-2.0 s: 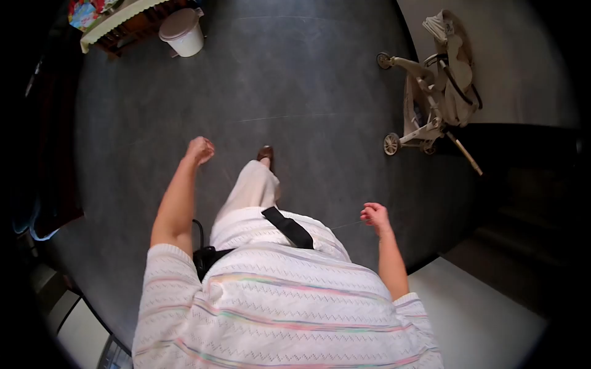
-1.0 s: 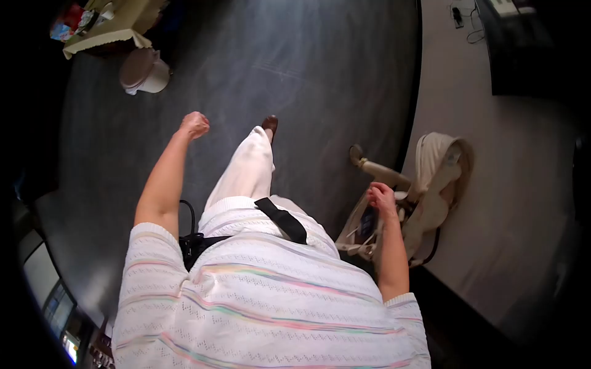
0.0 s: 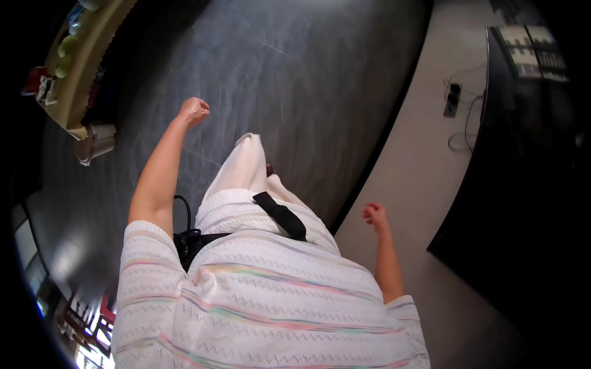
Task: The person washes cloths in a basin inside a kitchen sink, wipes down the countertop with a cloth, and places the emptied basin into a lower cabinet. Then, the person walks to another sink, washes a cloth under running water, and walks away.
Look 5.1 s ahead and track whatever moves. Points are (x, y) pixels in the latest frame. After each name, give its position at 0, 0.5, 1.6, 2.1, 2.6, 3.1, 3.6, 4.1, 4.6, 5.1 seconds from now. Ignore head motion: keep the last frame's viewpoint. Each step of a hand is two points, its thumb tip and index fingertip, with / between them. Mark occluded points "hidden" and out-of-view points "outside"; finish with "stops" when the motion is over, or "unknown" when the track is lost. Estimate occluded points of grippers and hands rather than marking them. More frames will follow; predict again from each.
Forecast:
left hand: (205, 113)/(207, 110) (285, 5)/(284, 6) outside outside outside outside outside unknown
right hand: (367, 206)/(365, 205) (403, 137)/(400, 138) (446, 11)/(445, 13) outside outside outside outside unknown

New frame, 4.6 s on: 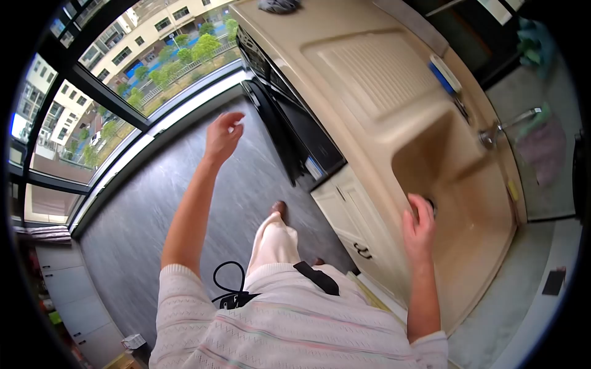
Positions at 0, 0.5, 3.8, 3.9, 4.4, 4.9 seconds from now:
grey cloth: (280, 6) outside hidden hidden (412, 65) (411, 64)
chrome swivel faucet: (499, 130) (499, 130) hidden hidden hidden (479, 147)
left hand: (238, 125)/(240, 115) (302, 7)/outside unknown

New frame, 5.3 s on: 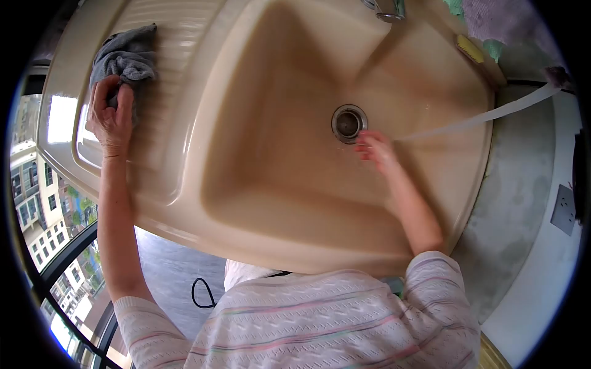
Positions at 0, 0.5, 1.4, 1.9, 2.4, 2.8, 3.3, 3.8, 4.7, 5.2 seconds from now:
grey cloth: (125, 58) (119, 62) (114, 67) (114, 66) (117, 65) (116, 64) (111, 65) (114, 64) (123, 59) (118, 61)
chrome swivel faucet: (389, 9) (385, 3) outside outside outside outside outside outside outside (371, 15)
purple cloth: (508, 23) (522, 29) hidden hidden hidden hidden hidden hidden hidden hidden

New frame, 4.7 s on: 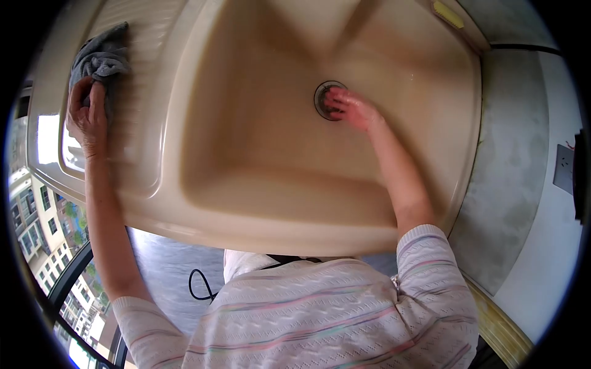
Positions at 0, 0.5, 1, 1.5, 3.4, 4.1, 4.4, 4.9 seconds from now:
grey cloth: (100, 59) (95, 61) (90, 83) (165, 87) (419, 214) (426, 260) (427, 274) hidden
left hand: (95, 83)/(92, 79) (95, 85)/(91, 80) (117, 91)/(99, 82) (172, 114)/(163, 73) (285, 123)/(285, 106) (315, 232)/(313, 216) (309, 224)/(298, 199) (282, 188)/(257, 153)
right hand: (343, 98)/(336, 95) (335, 102)/(329, 101) (338, 126)/(341, 130) (289, 134)/(286, 124) (422, 234)/(434, 226) (429, 258)/(436, 247) (443, 290)/(452, 283) (417, 337)/(420, 334)

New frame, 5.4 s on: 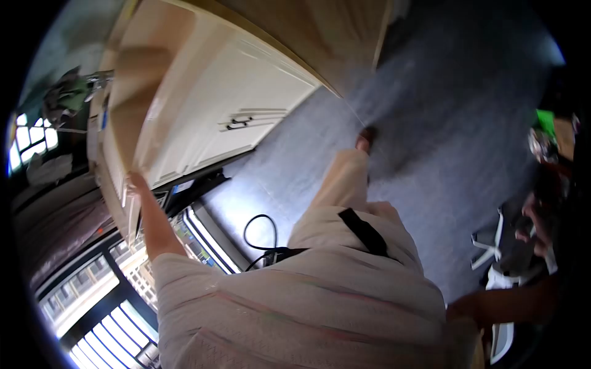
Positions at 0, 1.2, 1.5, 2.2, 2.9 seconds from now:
left hand: (134, 171)/(128, 174) (400, 76)/(395, 81) (454, 42)/(450, 44) outside unknown
right hand: (545, 202)/(547, 193) outside unknown

